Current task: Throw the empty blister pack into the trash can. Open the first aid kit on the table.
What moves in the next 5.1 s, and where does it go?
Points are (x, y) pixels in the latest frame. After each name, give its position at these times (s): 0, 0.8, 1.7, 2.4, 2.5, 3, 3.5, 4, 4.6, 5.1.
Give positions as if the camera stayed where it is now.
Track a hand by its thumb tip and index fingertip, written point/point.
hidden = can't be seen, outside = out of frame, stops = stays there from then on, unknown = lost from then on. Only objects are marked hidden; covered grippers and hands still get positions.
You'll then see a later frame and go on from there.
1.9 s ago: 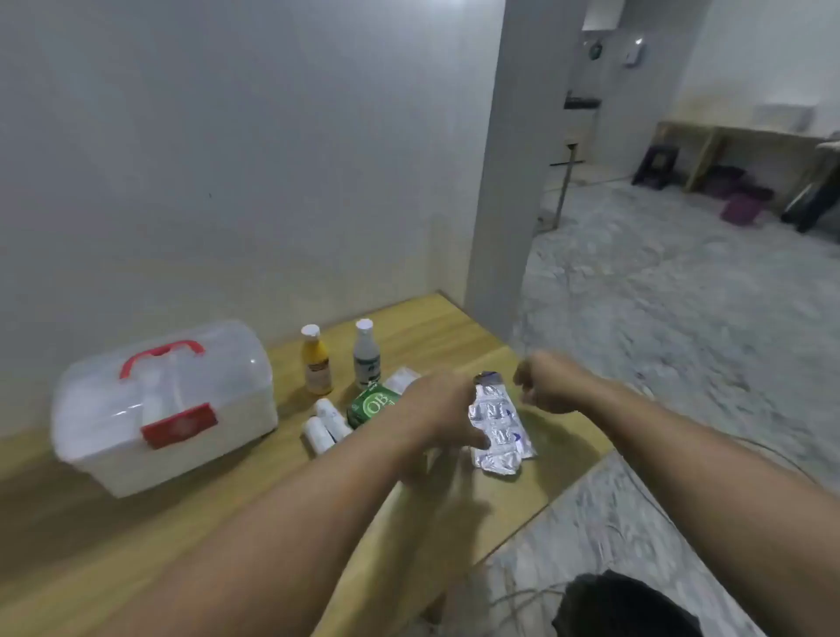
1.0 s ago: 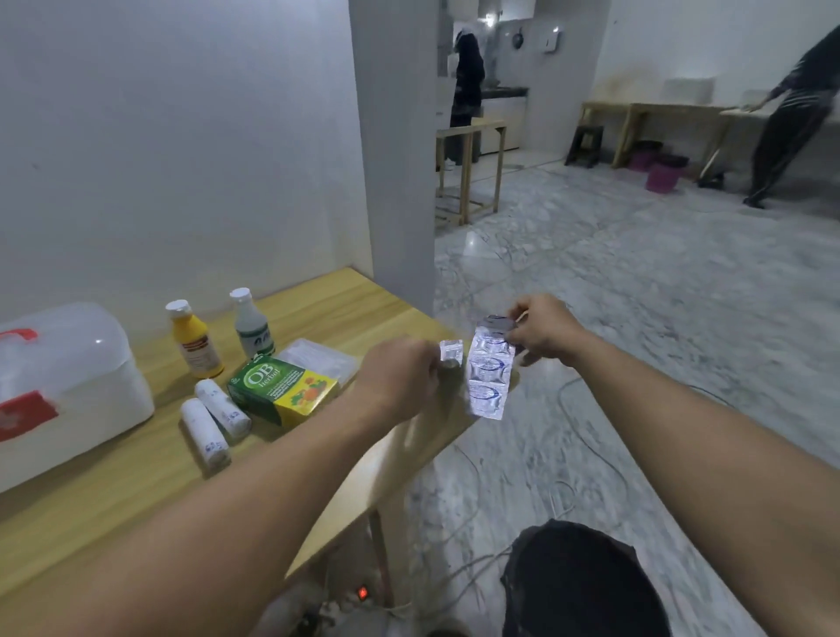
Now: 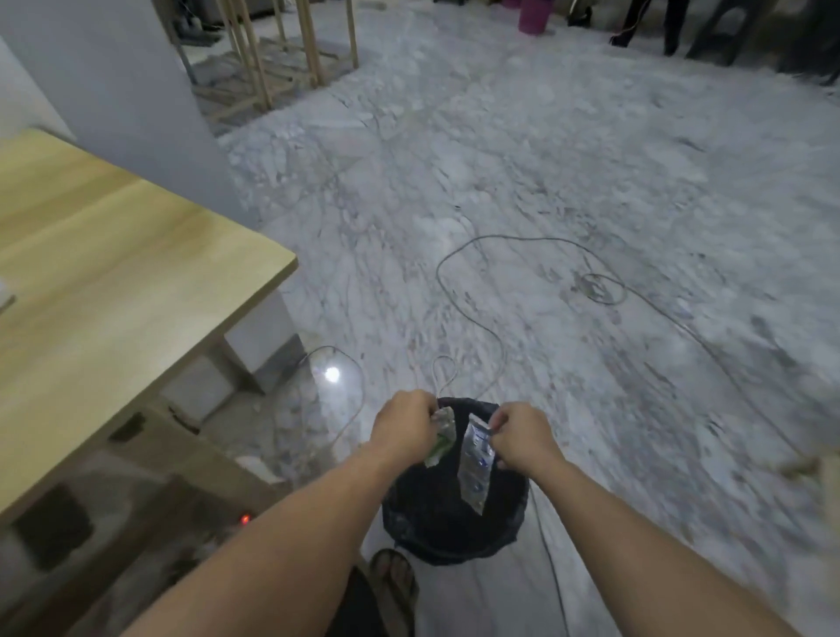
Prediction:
silver foil blister pack: (476, 464) (443, 538) hidden hidden hidden hidden hidden hidden hidden hidden
silver and green blister pack: (441, 435) (432, 498) hidden hidden hidden hidden hidden hidden hidden hidden
left hand: (435, 415)/(432, 424) (393, 342)/(382, 314) unknown
right hand: (503, 440)/(491, 434) (431, 351)/(433, 341) outside unknown

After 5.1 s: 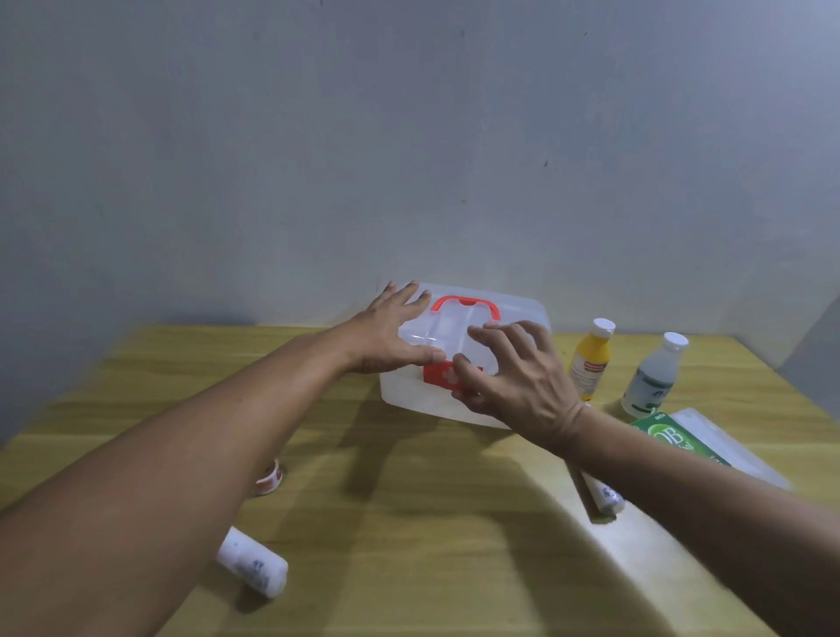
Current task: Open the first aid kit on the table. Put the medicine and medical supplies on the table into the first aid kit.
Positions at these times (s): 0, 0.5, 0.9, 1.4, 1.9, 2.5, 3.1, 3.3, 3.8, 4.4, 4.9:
green and yellow medicine box: (679, 441) (679, 441) (679, 441) (679, 441) (679, 441) (679, 441) (679, 441) (679, 441) (715, 484) (539, 297) (501, 344)
left hand: (444, 353)/(430, 288) (430, 296)/(423, 274) (430, 298)/(428, 278) (414, 280)/(415, 276) (377, 256)/(401, 280) (425, 316)/(397, 305) (476, 338)/(460, 309) (473, 338)/(459, 309) (454, 337)/(450, 313) (435, 337)/(441, 305) (458, 333)/(441, 301)
right hand: (454, 372)/(465, 348) (462, 375)/(449, 341) (459, 360)/(453, 337) (469, 340)/(468, 340) (505, 214)/(501, 224) (502, 185)/(505, 213) (565, 257)/(547, 243) (614, 365)/(598, 363) (670, 466)/(660, 393) (522, 262)/(567, 244) (512, 301)/(534, 308)

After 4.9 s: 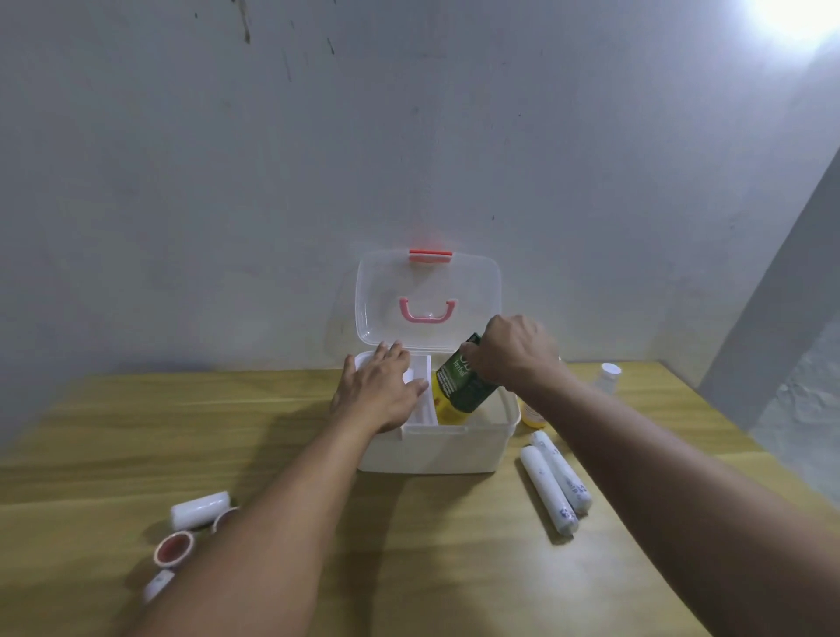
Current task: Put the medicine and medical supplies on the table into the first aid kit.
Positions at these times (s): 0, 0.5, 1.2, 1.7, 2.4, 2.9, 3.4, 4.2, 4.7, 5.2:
green and yellow medicine box: (462, 381) (461, 397) (452, 414) (445, 403) (456, 410) stops
flat translucent white packet: (649, 454) (649, 454) (649, 454) (649, 454) (649, 454) (674, 484) (484, 378) (455, 396) (452, 397) (473, 409)
left hand: (422, 372)/(405, 342) (434, 377)/(423, 359) (420, 379)/(411, 352) (400, 373)/(399, 347) stops
right hand: (470, 341)/(490, 346) (488, 389)/(479, 368) (464, 420)/(456, 404) (462, 408)/(462, 397) (600, 441)/(595, 442) (664, 507)/(663, 467) (502, 405)/(494, 360) (461, 414)/(454, 374) (457, 410)/(459, 380) (461, 395)/(463, 368)

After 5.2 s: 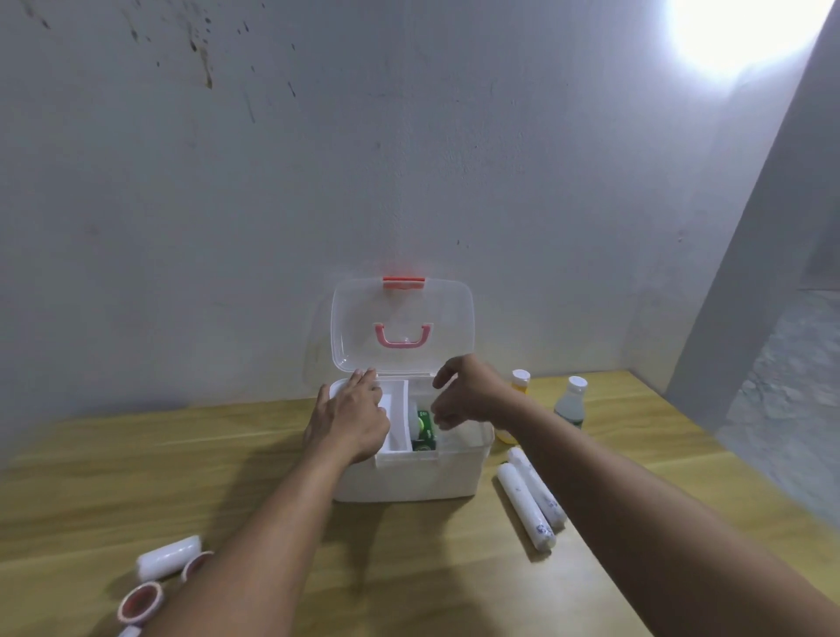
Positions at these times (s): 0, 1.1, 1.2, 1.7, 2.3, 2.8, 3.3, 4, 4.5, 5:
white bottle with green label: (571, 403) (472, 382) (460, 394) (454, 410) (456, 428) stops
yellow bottle with white cap: (516, 391) (516, 391) (516, 391) (516, 391) (515, 388) (470, 426) (470, 440) stops
pair of long white gauze rolls: (530, 498) (530, 498) (530, 498) (530, 498) (530, 498) (530, 498) (530, 498) (501, 375) (465, 392) (462, 411)
right hand: (436, 417)/(437, 389) (475, 340)/(468, 326) (464, 353)/(453, 347) (455, 366)/(461, 347) (502, 331)/(501, 321) (463, 399)/(464, 388) (508, 476)/(522, 449) (480, 361)/(498, 318) (452, 366)/(471, 336) (442, 404)/(457, 373)

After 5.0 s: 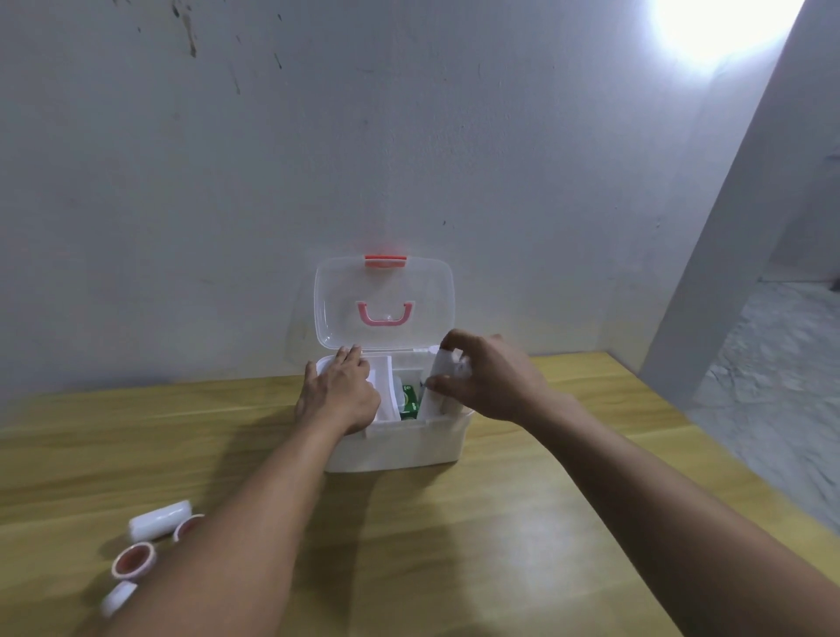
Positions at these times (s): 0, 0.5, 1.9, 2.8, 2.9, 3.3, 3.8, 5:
pair of long white gauze rolls: (444, 382) (443, 397) (441, 400) (429, 399) (436, 402) (441, 400) (418, 404) (417, 404)
left hand: (364, 378)/(363, 349) (364, 378)/(363, 348) (364, 378)/(364, 349) (365, 378)/(363, 349) (365, 377)/(364, 349) (365, 378)/(363, 349) (364, 378)/(364, 349) (323, 376)/(333, 356)
right hand: (425, 376)/(440, 348) (445, 381)/(427, 380) (439, 396)/(423, 392) (442, 388)/(414, 366) (448, 377)/(424, 360) (444, 386)/(435, 369) (419, 381)/(426, 371) (479, 394)/(462, 371)

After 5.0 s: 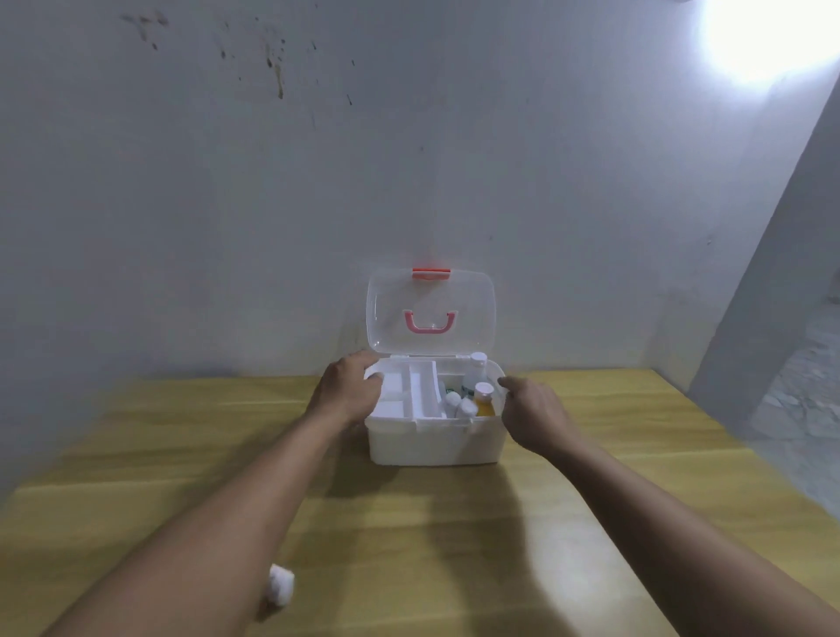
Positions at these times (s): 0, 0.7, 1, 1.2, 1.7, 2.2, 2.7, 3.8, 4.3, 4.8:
short white gauze roll: (253, 488) (253, 488) (253, 488) (253, 488) (253, 488) (253, 488) (253, 498) (257, 519) (256, 583) (380, 352)
long white gauze roll: (280, 584) (280, 584) (280, 584) (280, 584) (280, 584) (280, 584) (280, 584) (280, 584) (263, 588) (363, 376)
red and white tape roll: (262, 501) (262, 501) (277, 502) (287, 497) (298, 494) (303, 497) stops
left hand: (376, 375)/(385, 357) (250, 515)/(275, 475) (265, 511)/(286, 477) (282, 505)/(294, 474) (287, 516)/(309, 468) (303, 509)/(315, 473) (255, 494)/(291, 463) (266, 509)/(296, 481) (262, 585)/(281, 581) (394, 368)/(383, 343)
right hand: (519, 400)/(503, 378) (510, 406)/(500, 383) (509, 403)/(492, 391) (508, 394)/(491, 386) (506, 399)/(488, 392) (504, 398)/(488, 391) (503, 398)/(490, 393) (501, 399)/(488, 396) stops

